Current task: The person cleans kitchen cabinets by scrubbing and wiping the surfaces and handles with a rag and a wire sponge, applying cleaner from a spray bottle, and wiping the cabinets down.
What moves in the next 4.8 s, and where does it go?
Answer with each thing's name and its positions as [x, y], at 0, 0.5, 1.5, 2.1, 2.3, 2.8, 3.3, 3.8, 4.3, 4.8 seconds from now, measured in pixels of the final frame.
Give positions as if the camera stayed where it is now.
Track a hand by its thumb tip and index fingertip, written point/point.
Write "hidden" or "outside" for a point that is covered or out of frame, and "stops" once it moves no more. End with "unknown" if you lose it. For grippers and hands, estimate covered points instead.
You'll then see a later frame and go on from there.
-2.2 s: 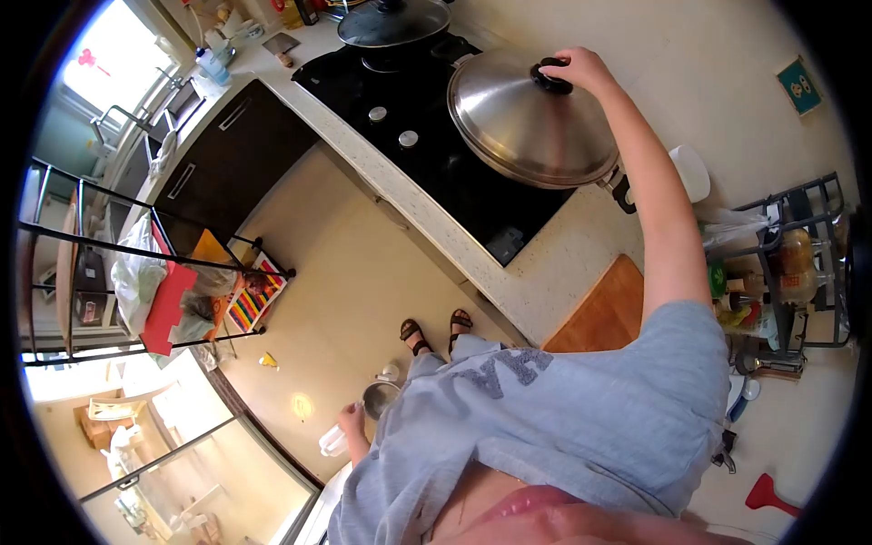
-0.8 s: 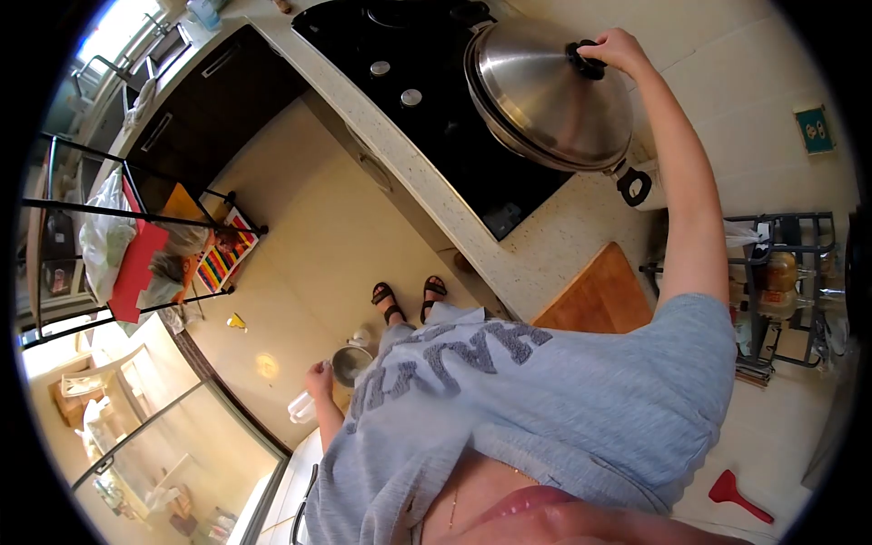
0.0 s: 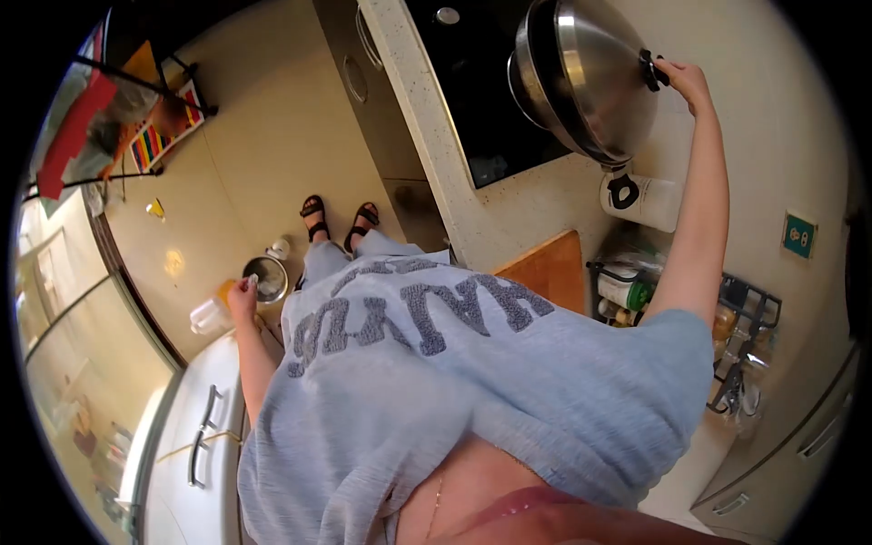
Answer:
thin white rag: [252, 281] [255, 286] [254, 279] [248, 320] [230, 326] [242, 329] [263, 335] [259, 346] [285, 298] [327, 239]
left hand: [253, 282]/[249, 280] [256, 287]/[251, 283] [256, 281]/[251, 277] [254, 325]/[244, 320] [227, 330]/[227, 323] [236, 331]/[235, 326] [262, 338]/[261, 331] [257, 350]/[256, 345] [282, 299]/[285, 295] [326, 238]/[328, 235]
right hand: [655, 60]/[659, 68] [649, 61]/[655, 68] [372, 229]/[368, 220] [316, 289]/[309, 277] [311, 316]/[305, 303] [339, 342]/[337, 330] [381, 365]/[380, 356] [373, 357]/[370, 347] [348, 307]/[349, 302] [348, 303]/[345, 298]

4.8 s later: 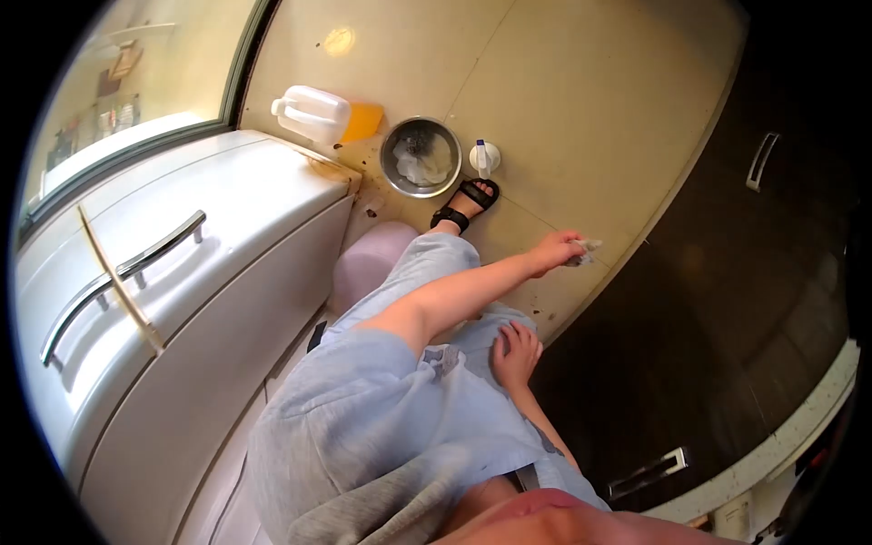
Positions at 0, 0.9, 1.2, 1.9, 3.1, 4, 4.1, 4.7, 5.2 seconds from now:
thin white rag: [583, 251] [560, 203] [540, 176] [633, 313] [597, 350] [593, 343] [598, 331] [599, 324] [588, 332]
left hand: [585, 250]/[588, 248] [560, 198]/[565, 189] [545, 160]/[548, 167] [633, 245]/[643, 258] [611, 355]/[623, 330] [609, 346]/[618, 339] [614, 320]/[627, 305] [605, 297]/[613, 294] [586, 336]/[592, 322]
right hand: [502, 340]/[505, 331] [476, 366]/[495, 373] [491, 371]/[499, 376] [637, 370]/[639, 365] [610, 369]/[618, 360] [585, 364]/[596, 349] [591, 364]/[601, 355] [588, 348]/[606, 348] [594, 334]/[595, 319]

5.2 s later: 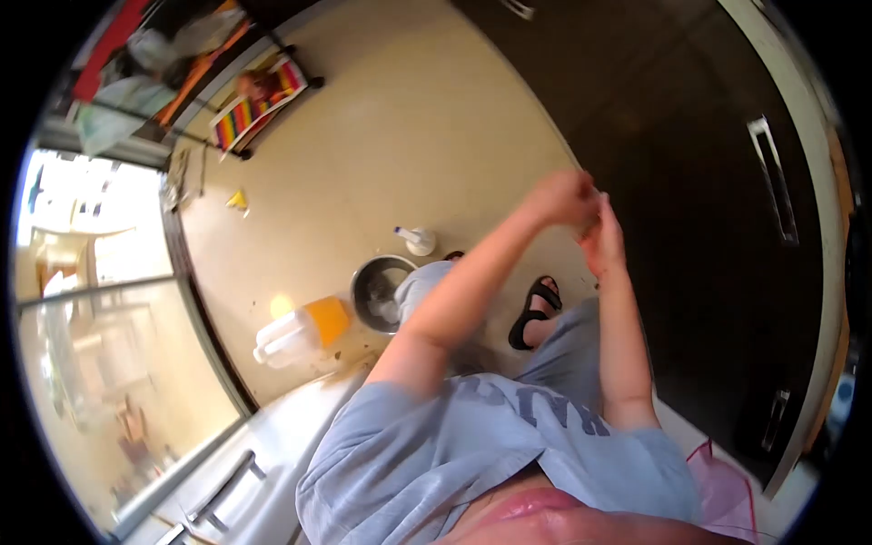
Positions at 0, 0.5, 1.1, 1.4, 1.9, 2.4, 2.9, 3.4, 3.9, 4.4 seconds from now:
thin white rag: [595, 204] [608, 215] [596, 238] [669, 255] [794, 159] [794, 143] [742, 111] [744, 99] [731, 95] [733, 105]
left hand: [594, 204]/[585, 194] [603, 208]/[594, 200] [588, 220]/[581, 211] [571, 228]/[567, 212] [585, 247]/[581, 226] [577, 243]/[577, 219] [582, 239]/[580, 217] [583, 243]/[579, 222] [586, 246]/[583, 225] [589, 251]/[584, 233]
right hand: [600, 199]/[588, 195] [625, 215]/[610, 204] [614, 235]/[601, 224] [688, 264]/[684, 249] [779, 157]/[785, 148] [795, 160]/[800, 147] [749, 111]/[755, 110] [744, 119]/[747, 109] [734, 112]/[735, 101] [734, 115]/[737, 105]

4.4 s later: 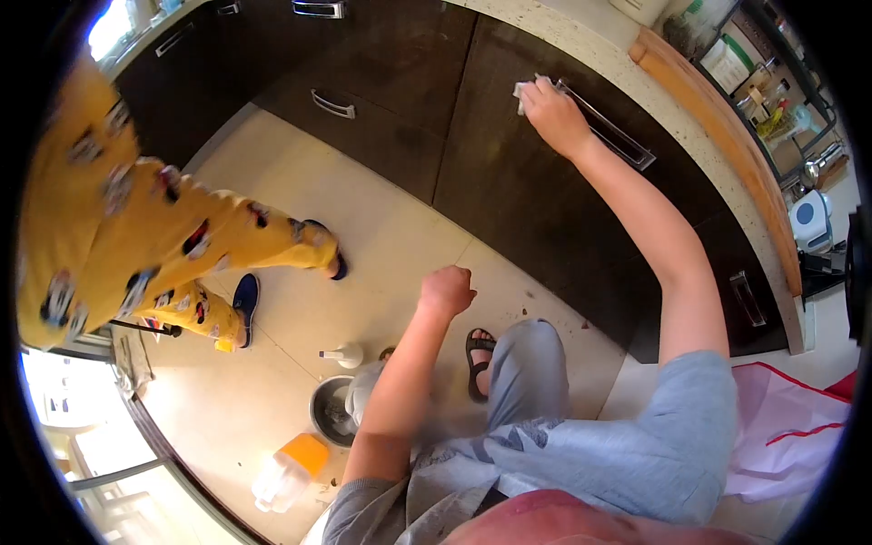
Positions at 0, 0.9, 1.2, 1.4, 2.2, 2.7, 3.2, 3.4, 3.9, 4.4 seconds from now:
thin white rag: [523, 94] [568, 107] [536, 97] [567, 135] [590, 118] [608, 138] [612, 151] [655, 185] [634, 130] [626, 120]
right hand: [528, 102]/[527, 92] [575, 130]/[568, 116] [542, 111]/[542, 107] [565, 140]/[566, 135] [602, 125]/[590, 113] [620, 161]/[615, 147] [618, 166]/[614, 155] [659, 194]/[655, 185] [652, 151]/[645, 138] [641, 138]/[619, 119]

